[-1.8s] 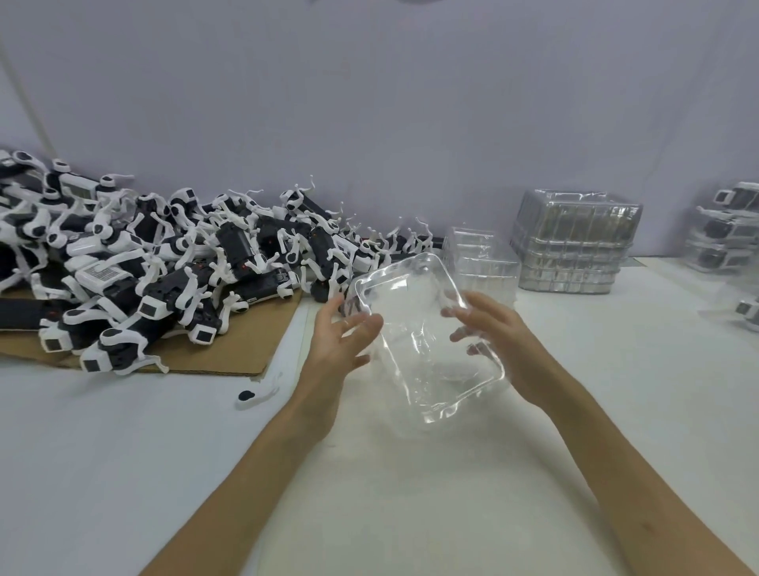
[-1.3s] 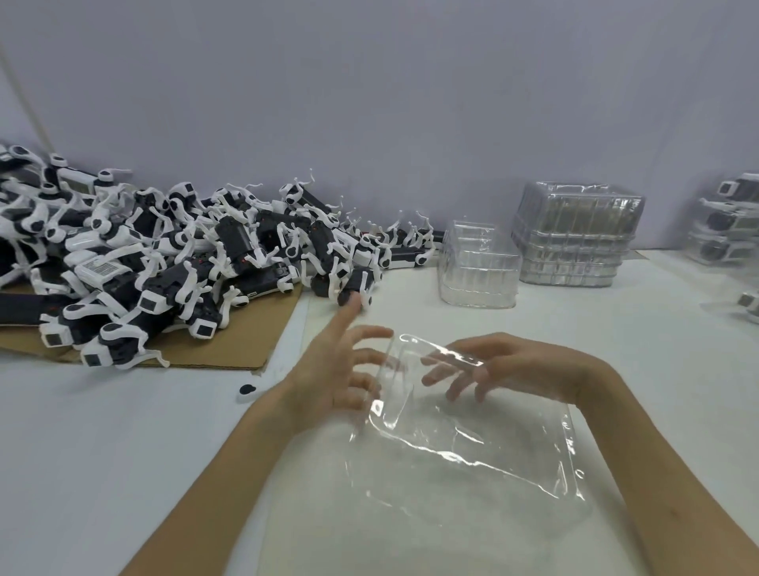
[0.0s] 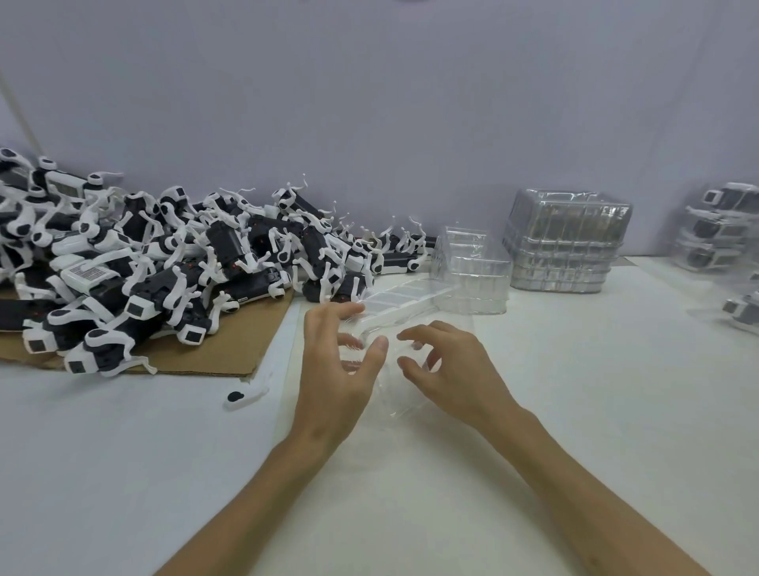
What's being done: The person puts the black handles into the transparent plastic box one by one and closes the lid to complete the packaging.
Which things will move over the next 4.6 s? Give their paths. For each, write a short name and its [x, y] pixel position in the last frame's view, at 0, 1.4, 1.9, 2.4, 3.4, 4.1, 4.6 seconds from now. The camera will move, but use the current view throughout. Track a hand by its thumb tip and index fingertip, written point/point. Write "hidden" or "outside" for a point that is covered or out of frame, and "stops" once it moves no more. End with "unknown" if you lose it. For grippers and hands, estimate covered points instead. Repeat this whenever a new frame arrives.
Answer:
clear plastic blister box: [401, 338] [444, 326] [447, 337] [440, 335] [408, 321] [387, 323] [391, 371]
left hand: [384, 338]/[367, 306] [430, 382]/[379, 308] [434, 399]/[390, 308] [425, 395]/[389, 307] [350, 322]/[346, 332] [342, 320]/[322, 313] [344, 348]/[330, 302]
right hand: [399, 358]/[395, 337] [434, 331]/[445, 322] [438, 333]/[446, 329] [422, 333]/[445, 322] [466, 338]/[445, 297] [451, 337]/[442, 341] [461, 310]/[447, 311]

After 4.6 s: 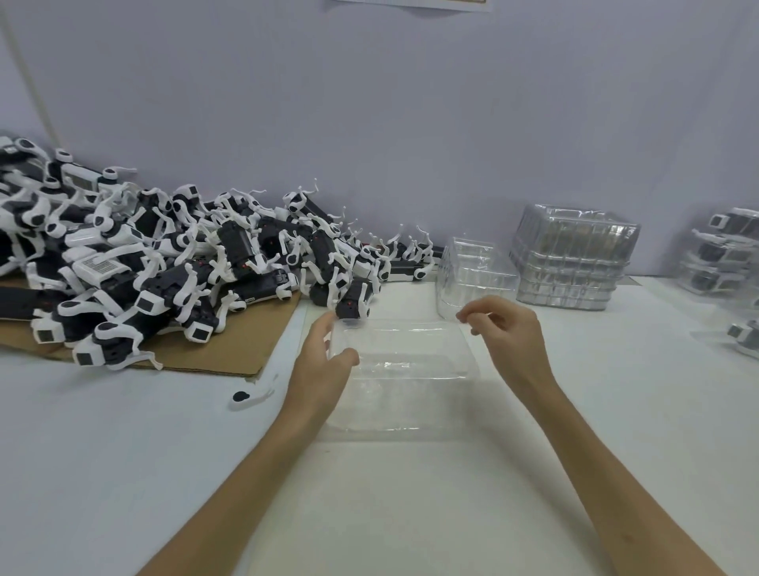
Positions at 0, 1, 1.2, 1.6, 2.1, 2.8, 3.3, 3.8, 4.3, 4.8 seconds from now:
clear plastic blister box: [401, 378] [406, 391] [417, 397] [423, 403] [423, 403] [423, 403] [414, 396] [398, 392] [401, 386] [399, 333]
black and white robot dog toy: [355, 297] [385, 284] [402, 264] [347, 309] [384, 315] [434, 335] [411, 350] [402, 359] [402, 352] [394, 326]
left hand: [352, 353]/[340, 306] [347, 346]/[361, 328] [346, 331]/[359, 325] [333, 296]/[331, 296] [375, 316]/[349, 292] [360, 344]/[354, 324] [356, 344]/[370, 341] [350, 342]/[363, 335] [345, 324]/[341, 311] [367, 314]/[348, 321]
right hand: [470, 320]/[457, 321] [397, 262]/[393, 271] [426, 236]/[421, 247] [393, 306]/[378, 316] [440, 298]/[408, 286] [464, 324]/[443, 314] [438, 339]/[418, 329] [429, 351]/[417, 349] [447, 307]/[437, 319] [439, 322]/[451, 269]

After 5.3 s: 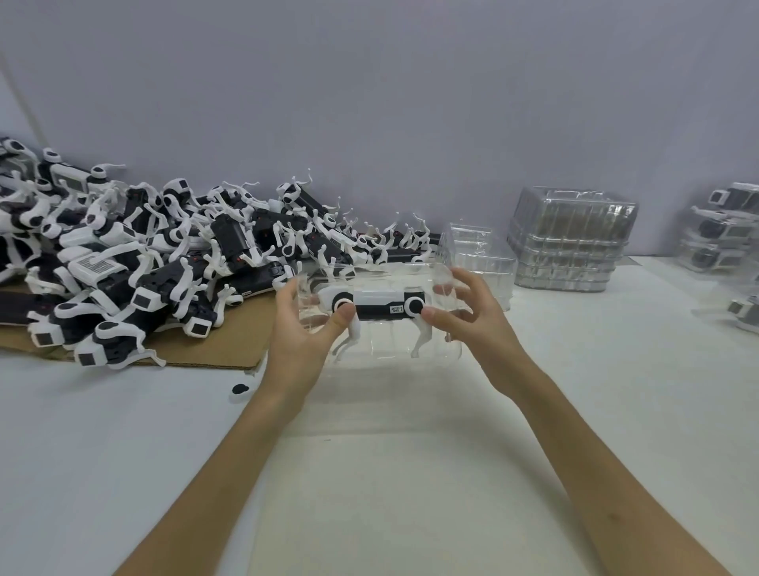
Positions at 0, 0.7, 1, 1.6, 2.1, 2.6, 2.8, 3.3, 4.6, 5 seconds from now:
clear plastic blister box: [379, 315] [384, 313] [395, 315] [366, 325] [385, 326] [381, 324] [375, 330] [387, 350] [495, 335] [674, 325]
black and white robot dog toy: [377, 305] [377, 311] [387, 314] [362, 318] [392, 318] [388, 308] [379, 324] [395, 333] [486, 316] [672, 311]
left hand: [352, 304]/[311, 272] [367, 343]/[329, 269] [353, 303]/[320, 265] [363, 319]/[307, 289] [396, 342]/[320, 278] [377, 323]/[309, 279] [357, 325]/[321, 310] [336, 328]/[325, 305] [320, 316]/[329, 303] [332, 320]/[344, 303]
right hand: [421, 312]/[440, 269] [415, 349]/[441, 291] [433, 304]/[446, 274] [417, 310]/[428, 309] [383, 339]/[395, 333] [393, 332]/[397, 334] [395, 333]/[393, 342] [404, 332]/[393, 334] [382, 309]/[405, 286] [566, 309]/[561, 305]

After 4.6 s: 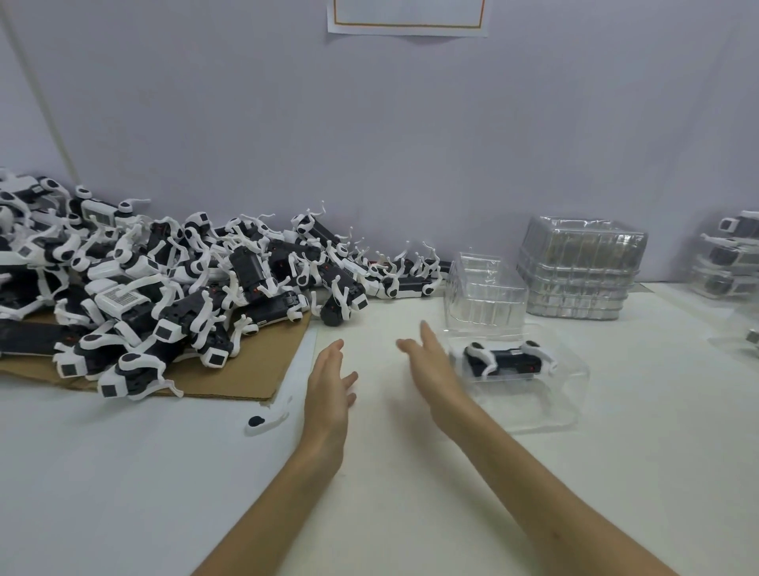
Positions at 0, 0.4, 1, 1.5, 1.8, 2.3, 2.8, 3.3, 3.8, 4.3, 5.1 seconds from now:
clear plastic blister box: [517, 380] [692, 362] [664, 351] stops
black and white robot dog toy: [506, 360] [690, 347] [679, 346] stops
clear plastic blister box: [486, 297] [486, 297] [483, 297] [471, 230] [382, 319] [392, 323] [384, 322] [387, 321] [395, 326] [359, 318] [361, 321]
clear plastic blister box: [486, 302] [486, 302] [483, 302] [469, 235] [382, 314] [392, 317] [384, 316] [387, 315] [401, 317] [487, 250] [479, 296]
left hand: [336, 348]/[345, 335] [347, 352]/[359, 335] [349, 352]/[368, 340] [370, 359]/[381, 353] [372, 344]/[372, 336] [377, 350]/[391, 341] [384, 357]/[386, 359] [383, 350]/[398, 347] [369, 334]/[387, 334] [295, 347]/[305, 346] [302, 360]/[304, 365]
right hand: [396, 340]/[418, 316] [580, 338]/[574, 334] [501, 302]/[486, 287] [466, 278]/[459, 255] [403, 344]/[403, 326] [408, 342]/[403, 318] [402, 349]/[391, 330] [406, 343]/[396, 327] [426, 324]/[416, 311] [501, 275]/[492, 253] [430, 317]/[429, 302]

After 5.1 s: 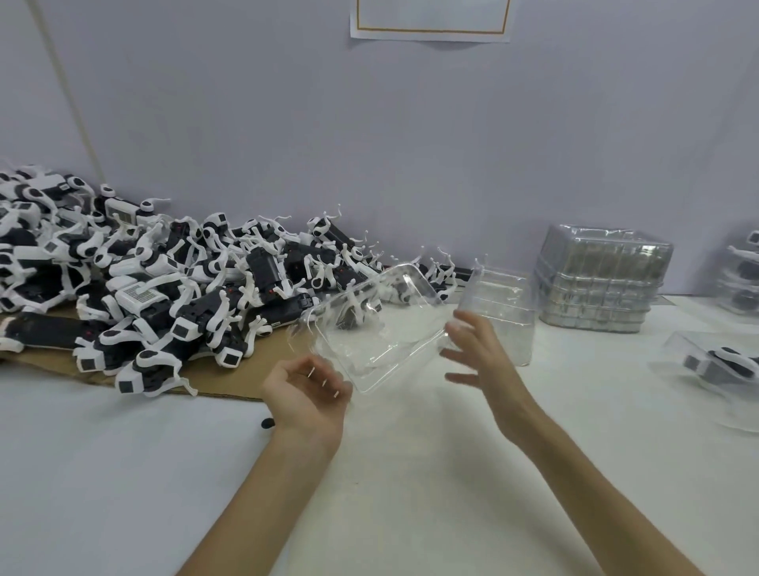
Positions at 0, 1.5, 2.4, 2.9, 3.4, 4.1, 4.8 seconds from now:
clear plastic blister box: [377, 327] [419, 398] [403, 405] [421, 405] [431, 408] stops
black and white robot dog toy: [351, 283] [351, 283] [350, 290] [384, 236] [416, 322] [432, 311] [485, 300]
left hand: [317, 363]/[319, 369] [352, 342]/[324, 320] [356, 376]/[367, 345] [354, 365]/[348, 336] [397, 341]/[384, 315] [362, 331]/[376, 332] [375, 368]/[376, 338]
right hand: [449, 325]/[447, 310] [488, 342]/[479, 337] [359, 294]/[364, 298] [392, 225]/[400, 227] [460, 289]/[426, 302] [434, 309]/[419, 305] [471, 312]/[466, 292]

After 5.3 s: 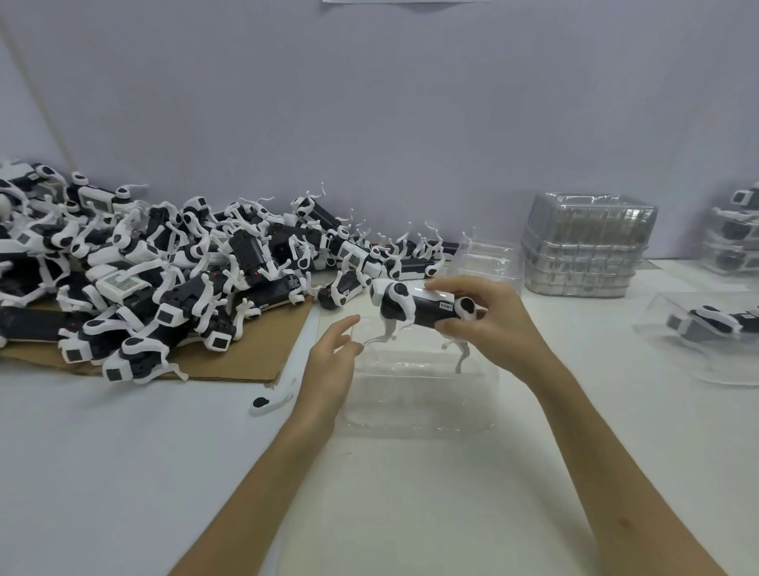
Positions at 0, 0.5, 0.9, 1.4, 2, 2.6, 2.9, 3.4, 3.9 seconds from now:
clear plastic blister box: [421, 380] [422, 385] [422, 381] [418, 382] [402, 327] [403, 313] [400, 316] [394, 331] [383, 330]
black and white robot dog toy: [423, 309] [416, 341] [419, 347] [418, 350] [398, 323] [402, 307] [397, 311] [396, 319] [385, 319]
left hand: [357, 341]/[362, 311] [351, 344]/[371, 317] [356, 340]/[380, 315] [373, 339]/[361, 317] [344, 315]/[326, 283] [388, 338]/[327, 289] [384, 342]/[322, 295] [373, 324]/[344, 301] [368, 322]/[334, 318]
right hand: [438, 329]/[427, 287] [437, 343]/[415, 322] [438, 346]/[412, 327] [437, 346]/[409, 330] [433, 327]/[427, 320] [442, 305]/[446, 279] [435, 314]/[448, 281] [436, 312]/[443, 283] [430, 305]/[445, 278]

